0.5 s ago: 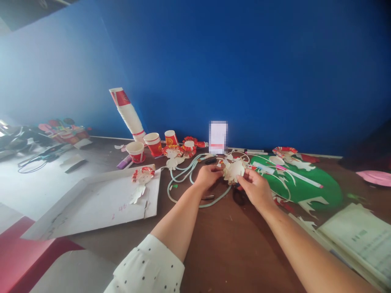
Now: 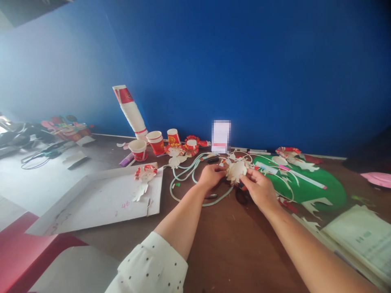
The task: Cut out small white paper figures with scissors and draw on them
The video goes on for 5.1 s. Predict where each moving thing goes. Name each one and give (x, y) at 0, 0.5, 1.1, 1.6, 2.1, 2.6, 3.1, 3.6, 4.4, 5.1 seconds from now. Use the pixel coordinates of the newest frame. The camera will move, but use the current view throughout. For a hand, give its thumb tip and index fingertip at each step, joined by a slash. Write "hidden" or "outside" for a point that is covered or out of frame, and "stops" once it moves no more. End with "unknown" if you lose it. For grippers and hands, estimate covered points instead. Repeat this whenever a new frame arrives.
right hand: (240, 174)/(240, 172) (244, 172)/(244, 171) (245, 172)/(246, 171) (245, 172)/(245, 170) (244, 173)/(243, 170) (243, 173)/(243, 171) (244, 173)/(242, 169) (244, 174)/(242, 171) (244, 174)/(241, 172) (248, 172)/(246, 167)

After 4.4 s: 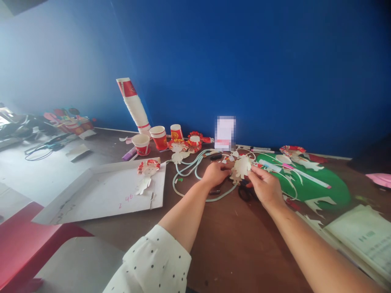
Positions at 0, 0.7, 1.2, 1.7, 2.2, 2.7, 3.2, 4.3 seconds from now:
left hand: (231, 172)/(232, 169) (231, 168)/(229, 166) (230, 167)/(229, 166) (232, 168)/(231, 166) (235, 169)/(237, 166) (238, 169)/(235, 167) (238, 168)/(235, 169) (239, 163)/(235, 173)

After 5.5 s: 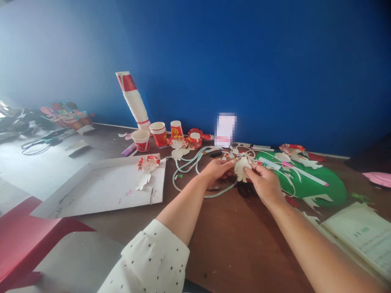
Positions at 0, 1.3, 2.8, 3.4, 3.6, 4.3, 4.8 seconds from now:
left hand: (237, 160)/(235, 169) (238, 160)/(234, 170) (239, 169)/(236, 170) (237, 166)/(233, 170) stops
right hand: (245, 167)/(242, 164) (245, 167)/(243, 168) (240, 169)/(239, 167) (252, 163)/(251, 164) (257, 161)/(259, 164) (243, 166)/(246, 165) (245, 166)/(246, 164)

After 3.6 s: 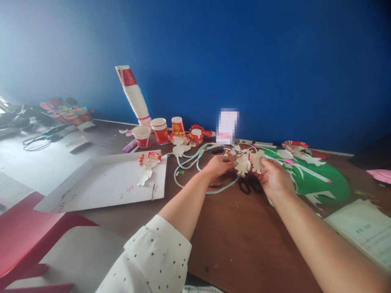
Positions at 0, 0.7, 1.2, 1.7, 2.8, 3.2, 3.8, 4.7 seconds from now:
white paper figure cutout: (249, 163) (244, 162) (244, 162) (244, 162) (243, 163) stops
right hand: (259, 158)/(262, 161) (246, 162)/(248, 162) (247, 163)/(248, 160) (246, 162)/(247, 160) (244, 164)/(250, 152) (245, 165)/(252, 153) (245, 164)/(250, 154) (243, 166)/(245, 156)

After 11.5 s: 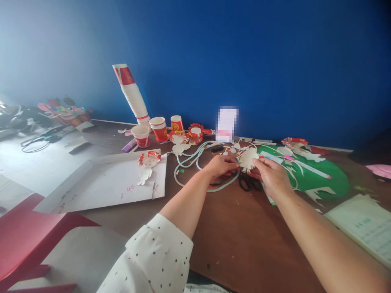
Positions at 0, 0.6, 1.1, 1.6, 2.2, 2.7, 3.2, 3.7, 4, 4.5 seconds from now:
white paper figure cutout: (248, 160) (249, 160) (248, 161) (249, 162) (244, 164) (241, 163) (240, 159) (244, 158) (245, 160) (240, 161)
left hand: (240, 165)/(239, 166) (242, 166)/(240, 167) (242, 166)/(240, 167) (243, 166)/(241, 168) (244, 162)/(239, 163) (240, 159)/(236, 160) (237, 154)/(236, 154) (241, 156)/(239, 156) (243, 155)/(239, 159) (237, 157)/(236, 155)

